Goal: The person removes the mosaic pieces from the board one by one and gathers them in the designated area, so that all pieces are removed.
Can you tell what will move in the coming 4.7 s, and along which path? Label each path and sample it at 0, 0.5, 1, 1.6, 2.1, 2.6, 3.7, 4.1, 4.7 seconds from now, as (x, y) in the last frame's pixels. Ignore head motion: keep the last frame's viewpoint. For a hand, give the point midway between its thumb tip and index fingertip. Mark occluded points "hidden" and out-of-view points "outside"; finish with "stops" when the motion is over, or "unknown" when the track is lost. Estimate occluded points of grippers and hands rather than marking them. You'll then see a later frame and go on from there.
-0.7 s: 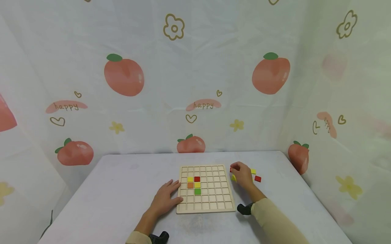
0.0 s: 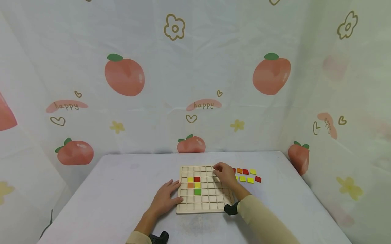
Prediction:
red square mosaic tile: (197, 180) (197, 180) (197, 180) (197, 180) (197, 179) (197, 179) (219, 177) (230, 178) (235, 185)
right hand: (212, 171) (202, 176) (196, 182) (196, 181) (196, 180) (194, 180) (216, 178) (227, 180) (234, 185)

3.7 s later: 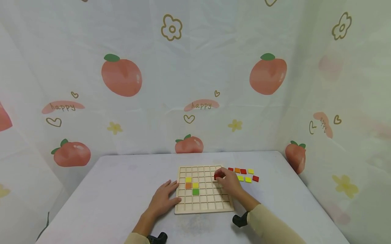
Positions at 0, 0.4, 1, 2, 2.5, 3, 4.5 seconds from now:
red square mosaic tile: (217, 177) (228, 178) (233, 184) stops
right hand: (214, 177) (225, 179) (232, 185) (229, 181) (220, 181) (209, 183) (194, 186)

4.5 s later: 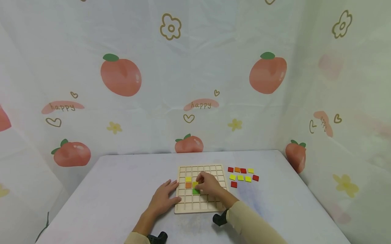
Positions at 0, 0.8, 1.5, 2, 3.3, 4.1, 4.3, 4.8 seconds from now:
yellow square mosaic tile: (195, 184) (201, 184) (218, 182) (229, 182) (242, 186) stops
right hand: (194, 186) (198, 185) (215, 183) (228, 183) (242, 185) (229, 179) (224, 179) (211, 184)

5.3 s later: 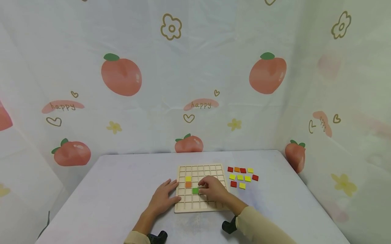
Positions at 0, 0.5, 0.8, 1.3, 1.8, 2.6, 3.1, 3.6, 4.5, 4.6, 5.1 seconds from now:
green square mosaic tile: (195, 191) (195, 191) (195, 190) (196, 190) (204, 185) (224, 183) (240, 185) (247, 187) stops
right hand: (197, 190) (193, 193) (193, 192) (192, 191) (201, 186) (223, 185) (238, 186) (246, 188) (246, 183) (245, 182) (232, 177)

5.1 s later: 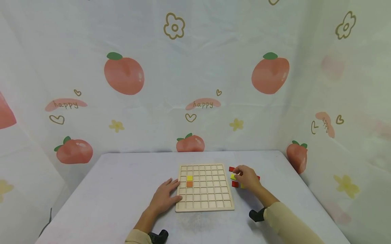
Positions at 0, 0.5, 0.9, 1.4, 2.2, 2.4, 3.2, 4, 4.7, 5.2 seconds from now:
yellow square mosaic tile: (189, 178) (189, 178) (189, 178) (189, 178) (189, 178) (189, 178) (190, 178) (202, 177) (220, 175) (237, 177)
right hand: (233, 176) (220, 175) (209, 176) (199, 179) (188, 181) (188, 180) (188, 179) (200, 177) (219, 176) (236, 178)

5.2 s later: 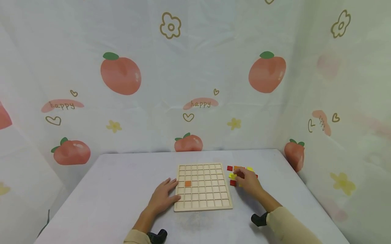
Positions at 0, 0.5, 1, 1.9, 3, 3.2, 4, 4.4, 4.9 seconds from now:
yellow square mosaic tile: (235, 176) (247, 181) (258, 187) stops
right hand: (233, 178) (248, 182) (259, 187) (252, 177) (221, 171) (216, 172) (198, 178) (192, 181) (187, 185)

